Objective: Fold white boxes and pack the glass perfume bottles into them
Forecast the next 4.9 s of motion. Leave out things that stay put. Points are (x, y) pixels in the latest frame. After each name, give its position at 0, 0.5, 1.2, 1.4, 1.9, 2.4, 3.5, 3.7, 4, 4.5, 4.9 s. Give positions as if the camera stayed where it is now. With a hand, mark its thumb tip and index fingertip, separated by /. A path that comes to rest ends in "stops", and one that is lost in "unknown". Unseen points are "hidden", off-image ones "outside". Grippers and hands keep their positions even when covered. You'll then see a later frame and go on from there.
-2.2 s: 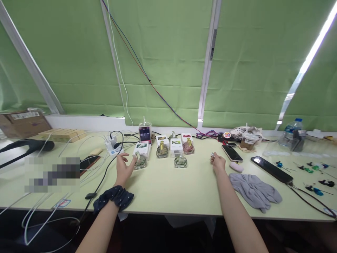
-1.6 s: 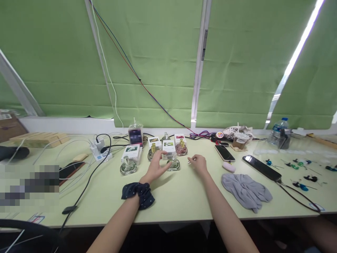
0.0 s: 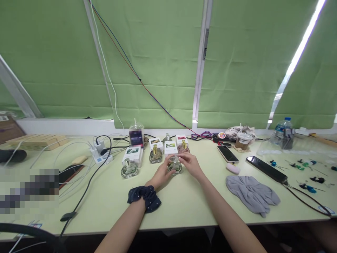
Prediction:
clear greenish glass perfume bottle: (175, 167) (175, 168) (175, 167) (175, 167) (176, 167) (176, 167) (176, 167) (175, 167) (176, 168) (175, 168) (154, 181)
silver perfume cap: (191, 164) (191, 164) (191, 164) (191, 164) (191, 164) (190, 163) (176, 156) (176, 156) (176, 158) (175, 162) (154, 172)
left hand: (175, 170)/(174, 155) (175, 170)/(176, 159) (175, 170)/(175, 158) (175, 170)/(175, 158) (175, 170)/(175, 159) (175, 170)/(175, 159) (175, 170)/(173, 153) (175, 170)/(175, 154) (175, 170)/(176, 158) (174, 172)/(176, 159) (153, 184)/(150, 169)
right hand: (179, 159)/(177, 157) (175, 161)/(177, 155) (175, 161)/(176, 156) (175, 161)/(176, 157) (188, 157)/(189, 155) (188, 164)/(188, 161) (175, 157)/(175, 154) (174, 160)/(175, 156) (174, 162)/(175, 155) (181, 156)/(180, 154) (184, 155)/(181, 163)

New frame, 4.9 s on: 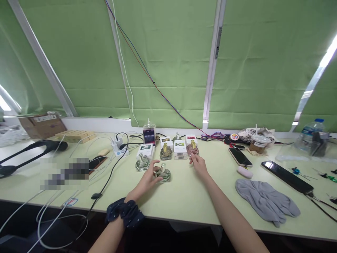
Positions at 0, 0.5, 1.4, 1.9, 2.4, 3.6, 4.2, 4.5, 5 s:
clear greenish glass perfume bottle: (163, 175) (141, 174) (138, 168) stops
silver perfume cap: (163, 167) (140, 166) (137, 160) stops
white box with red picture: (191, 140) (191, 140) (191, 140) (191, 140) (189, 138) (202, 151) (190, 154) (189, 154) (190, 157)
left hand: (162, 177)/(160, 163) (141, 175)/(137, 170) (140, 166)/(134, 164) (191, 165)/(192, 163) (195, 168)/(197, 169) (190, 160)/(186, 145) (182, 159)/(183, 156) (183, 159)/(183, 151) (181, 153)/(185, 154)
right hand: (192, 153)/(189, 161) (187, 157)/(186, 164) (186, 159)/(186, 165) (203, 151)/(201, 155) (193, 138)/(195, 143) (204, 159)/(200, 151) (192, 164)/(189, 150) (195, 149)/(193, 141) (196, 147)/(197, 147)

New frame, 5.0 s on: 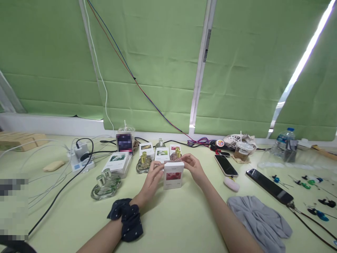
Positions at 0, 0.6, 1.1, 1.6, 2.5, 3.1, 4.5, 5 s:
white box with red picture: (173, 176) (172, 178) (173, 179) (172, 180) (173, 180) (172, 181) (171, 185) (170, 184)
pink perfume bottle with gold cap: (177, 156) (177, 156) (177, 156) (177, 159) (182, 161) (184, 156) (172, 171) (172, 171)
left hand: (162, 170)/(169, 169) (168, 173)/(168, 167) (167, 172)/(170, 168) (164, 171)/(166, 168) (164, 170)/(165, 167) (164, 171)/(165, 168) (167, 174)/(167, 170) (167, 175)/(168, 170)
right hand: (182, 161)/(182, 160) (179, 169)/(176, 160) (183, 165)/(178, 162) (180, 164)/(180, 151) (187, 164)/(185, 153) (187, 158)/(187, 148) (173, 174)/(174, 163) (173, 173)/(171, 163)

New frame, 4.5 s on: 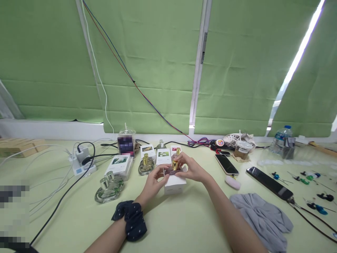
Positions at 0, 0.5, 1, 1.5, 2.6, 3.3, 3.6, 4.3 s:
left hand: (169, 174)/(170, 170) (170, 175)/(170, 170) (169, 176)/(170, 171) (168, 175)/(169, 171) (168, 174)/(168, 171) (168, 173)/(164, 164) (167, 173)/(169, 170) (169, 178)/(173, 169)
right hand: (176, 174)/(177, 163) (176, 173)/(174, 163) (175, 173)/(174, 162) (175, 174)/(174, 167) (173, 174)/(174, 177) (179, 175)/(178, 166) (180, 174)/(178, 173) (182, 168)/(178, 167)

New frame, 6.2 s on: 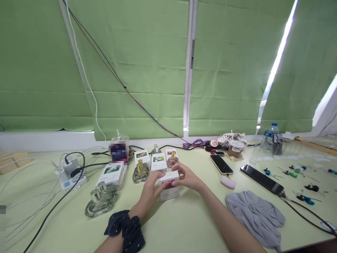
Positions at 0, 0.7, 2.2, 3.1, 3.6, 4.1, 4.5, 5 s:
white box with red picture: (170, 186) (179, 179) (188, 149) stops
white box with red picture: (171, 155) (171, 155) (171, 155) (171, 155) (170, 156) (174, 162) (176, 170) (176, 176)
pink perfume bottle with gold cap: (173, 161) (173, 161) (173, 161) (173, 162) (173, 163) (177, 170) (184, 179) (187, 189)
left hand: (166, 181)/(164, 177) (169, 187)/(166, 169) (172, 193)/(174, 189) (171, 190)/(173, 189) (170, 190)/(172, 189) (171, 189)/(172, 187) (175, 180)/(173, 180) (173, 180)/(171, 183)
right hand: (171, 185)/(173, 172) (182, 186)/(178, 173) (191, 153)/(192, 150) (174, 167)/(175, 154) (171, 169)/(172, 158) (175, 177)/(175, 165) (179, 187)/(178, 177) (187, 199)/(181, 184)

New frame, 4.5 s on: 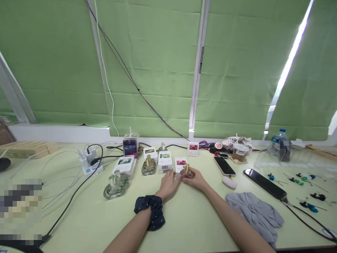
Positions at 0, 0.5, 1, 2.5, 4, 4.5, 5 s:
white box with red picture: (181, 165) (180, 171) (182, 173) (182, 175) (181, 175) (178, 175) (182, 179)
pink perfume bottle with gold cap: (187, 174) (189, 182) (198, 177) (198, 173) (198, 173) (198, 172) (201, 161)
left hand: (179, 175)/(177, 175) (177, 175)/(175, 177) (177, 177)/(174, 170) (180, 179)/(173, 171) (175, 169)/(174, 163) (170, 166)/(170, 162) (178, 173)/(177, 166)
right hand: (182, 181)/(182, 172) (189, 191)/(184, 179) (197, 181)/(194, 177) (195, 166)/(192, 159) (198, 167)/(197, 160) (199, 175)/(199, 164) (201, 163)/(211, 155)

